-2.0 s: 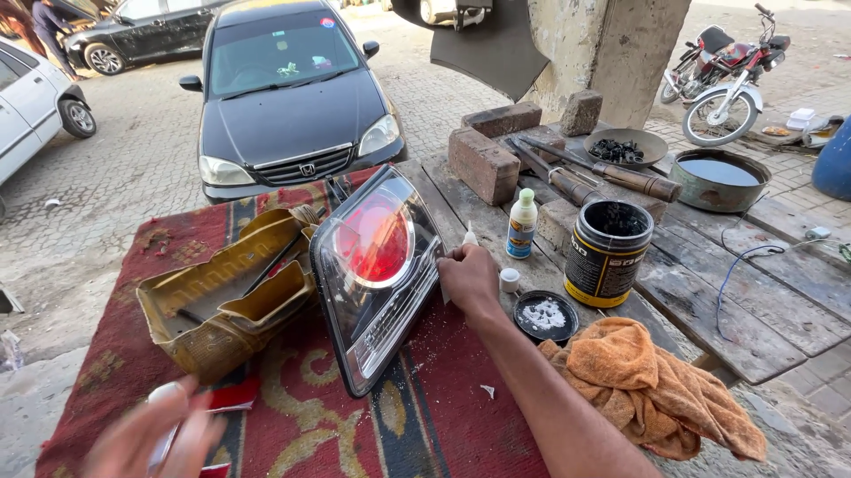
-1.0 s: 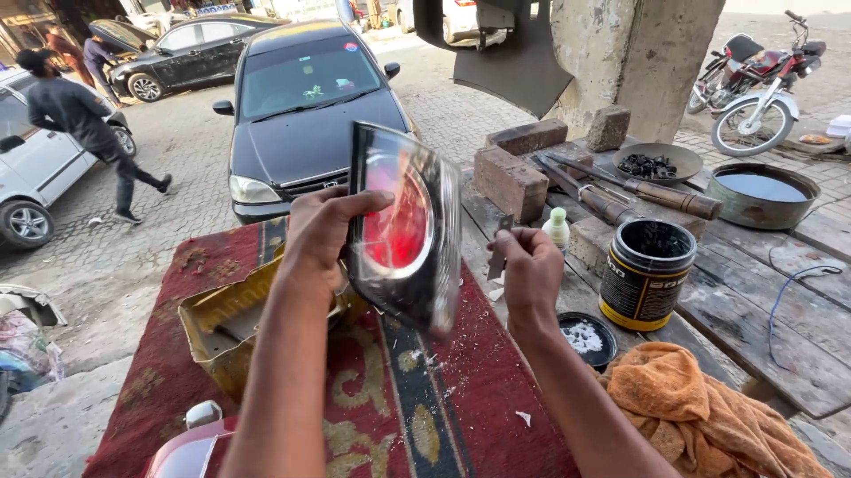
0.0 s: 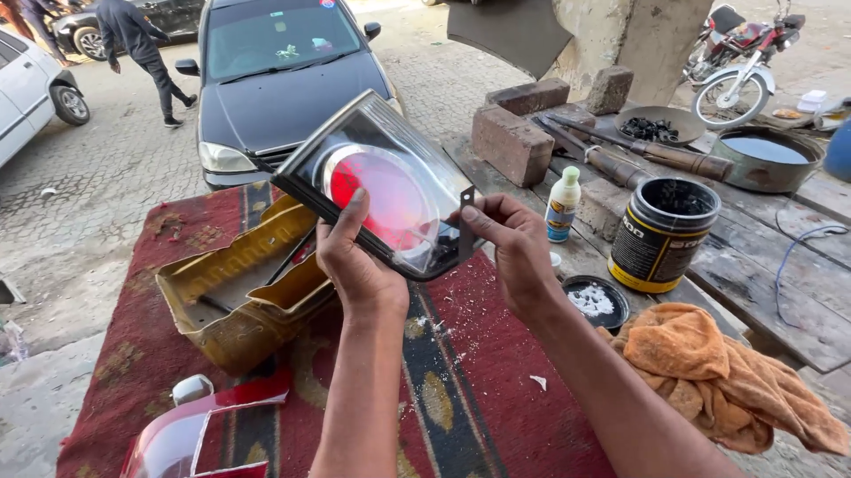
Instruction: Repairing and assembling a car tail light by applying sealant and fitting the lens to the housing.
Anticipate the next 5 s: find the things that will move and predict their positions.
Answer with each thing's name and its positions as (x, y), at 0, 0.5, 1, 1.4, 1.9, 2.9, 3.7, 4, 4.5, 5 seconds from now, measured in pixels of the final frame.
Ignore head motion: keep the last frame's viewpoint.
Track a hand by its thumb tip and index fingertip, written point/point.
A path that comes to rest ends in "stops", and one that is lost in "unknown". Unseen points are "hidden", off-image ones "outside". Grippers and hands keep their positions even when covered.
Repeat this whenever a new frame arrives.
car tail light with red round center: (376, 189) (400, 197) (409, 209) (377, 188) (410, 194) (392, 196) (371, 175) (378, 179) (366, 184) (367, 201)
flat metal scraper blade: (467, 222) (469, 227) (478, 225) (496, 208) (502, 207) (486, 218) (467, 207) (470, 204) (440, 223) (464, 219)
left hand: (357, 187)/(344, 189) (395, 188)/(364, 196) (391, 176)/(380, 203) (316, 187)/(309, 222) (412, 201)/(391, 212) (395, 202)/(378, 220) (393, 220)/(353, 216) (394, 216)/(351, 215) (389, 212)/(335, 225) (392, 207)/(343, 235)
right hand: (459, 209)/(462, 211) (461, 218)/(464, 221) (472, 210)/(473, 212) (497, 195)/(496, 200) (505, 189)/(506, 193) (485, 198)/(492, 206) (467, 207)/(468, 204) (470, 206)/(471, 197) (452, 227)/(447, 222) (463, 218)/(462, 218)

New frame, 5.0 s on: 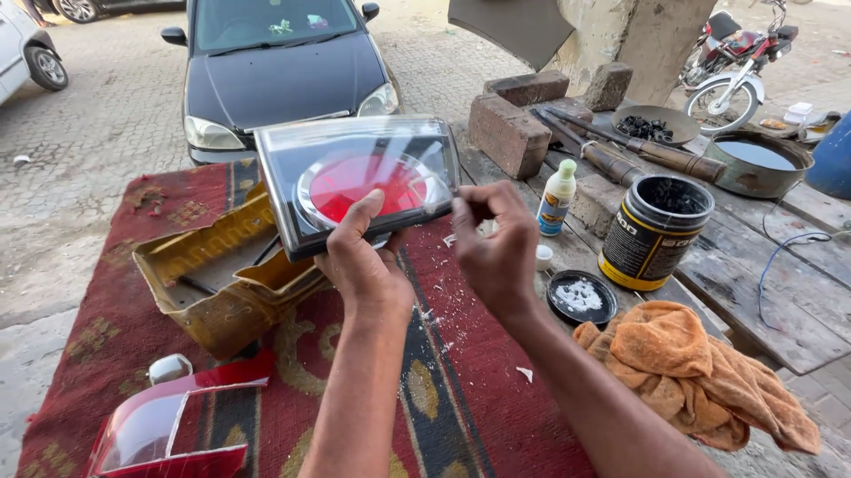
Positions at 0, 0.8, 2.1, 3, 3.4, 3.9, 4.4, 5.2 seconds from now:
car tail light with red round center: (359, 182) (361, 186) (376, 159) (358, 165) (357, 162) (365, 164) (365, 169) (354, 170)
flat metal scraper blade: (459, 206) (447, 203) (488, 192) (431, 223) (425, 232) (434, 218) (457, 208) (516, 204)
left hand: (386, 188)/(333, 215) (392, 194)/(339, 222) (339, 174)/(343, 172) (332, 182)/(323, 172) (335, 182)/(329, 172) (339, 181)/(335, 175) (331, 180)/(332, 177) (325, 154)/(326, 183)
right hand: (458, 204)/(456, 205) (459, 204)/(452, 201) (483, 182)/(487, 177) (438, 229)/(434, 227) (435, 238)/(429, 237) (445, 226)/(437, 228) (462, 218)/(459, 218) (517, 189)/(518, 187)

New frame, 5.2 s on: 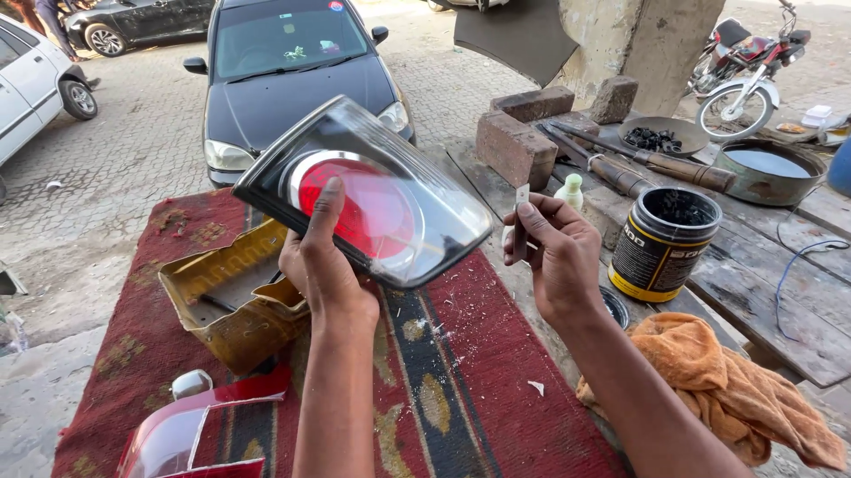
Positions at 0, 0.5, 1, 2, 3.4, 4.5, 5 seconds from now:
car tail light with red round center: (362, 194) (398, 244) (446, 220) (458, 271) (452, 289) (458, 286) (458, 284)
flat metal scraper blade: (520, 220) (511, 237) (511, 234) (518, 226) (445, 235) hidden (460, 229)
left hand: (333, 180)/(335, 207) (381, 202)/(351, 239) (440, 209)/(402, 163) (438, 266)/(431, 208) (478, 282)/(471, 205) stops
right hand: (520, 205)/(521, 204) (508, 220)/(505, 200) (506, 220)/(505, 205) (517, 221)/(520, 201) (457, 228)/(452, 228) (457, 236)/(452, 236) (461, 239)/(456, 238)

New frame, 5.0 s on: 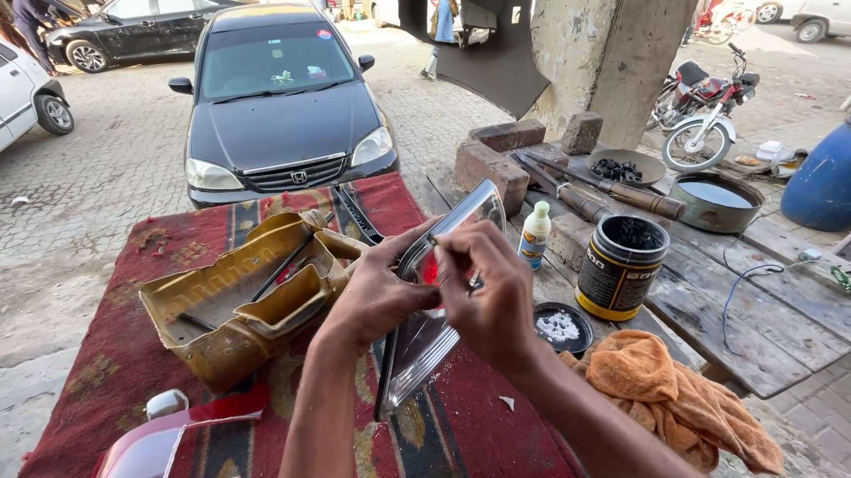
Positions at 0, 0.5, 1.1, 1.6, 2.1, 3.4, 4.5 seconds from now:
flat metal scraper blade: (433, 243) hidden hidden hidden hidden (430, 227) (464, 212)
right hand: (434, 252)/(430, 251) (419, 256)/(417, 253) (437, 248)/(431, 249) (422, 255)/(415, 258) (423, 244)/(419, 247) (438, 231)/(434, 231) (474, 219)/(471, 216)

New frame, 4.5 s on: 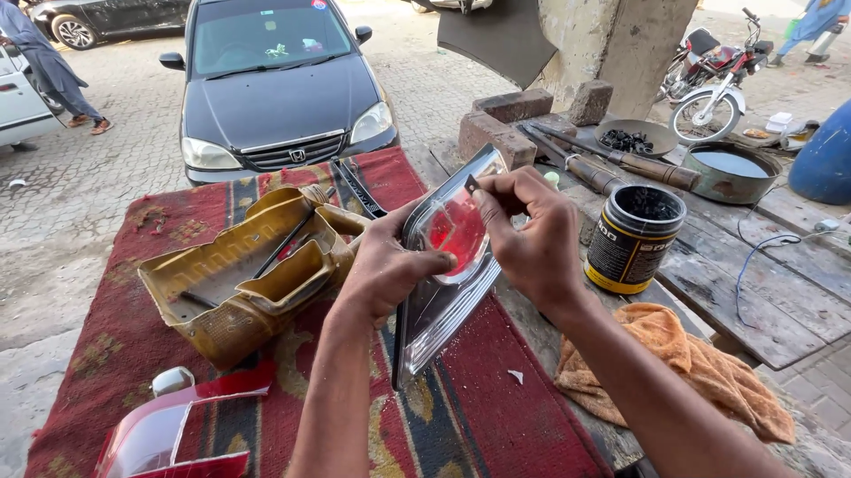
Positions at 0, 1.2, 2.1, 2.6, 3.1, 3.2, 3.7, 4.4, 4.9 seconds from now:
car tail light with red round center: (449, 263) (438, 250) (427, 256) (427, 261) stops
flat metal scraper blade: (473, 187) (483, 339) stops
small translucent white glue bottle: hidden hidden (499, 227) (504, 195) (463, 187) stops
left hand: (452, 271)/(447, 210) (434, 223)/(412, 188) (429, 236)/(410, 195) (430, 236)/(412, 191) stops
right hand: (483, 195)/(480, 192) (521, 272)/(518, 268) (489, 242)/(494, 234) (504, 203)/(508, 172) (463, 197)/(465, 171) stops

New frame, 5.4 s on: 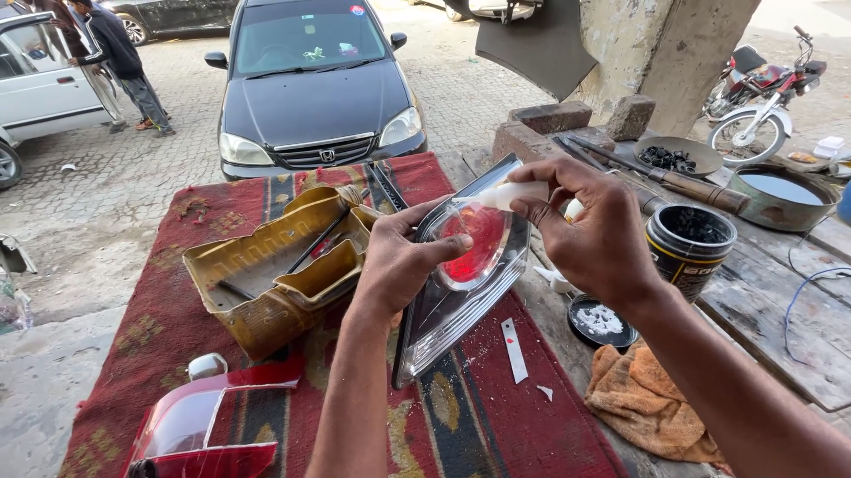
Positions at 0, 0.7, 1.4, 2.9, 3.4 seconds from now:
car tail light with red round center: (460, 270) (459, 272) (456, 268) (455, 207) (426, 213)
small translucent white glue bottle: (513, 195) (506, 200) (507, 207) (517, 313) (517, 313)
left hand: (470, 244)/(455, 198) (470, 244)/(457, 197) (468, 257)/(450, 207) (393, 210)/(402, 203) (394, 194)/(377, 187)
right hand: (511, 199)/(513, 182) (506, 198)/(504, 187) (505, 211)/(518, 188) (564, 303)/(562, 285) (594, 314)/(591, 315)

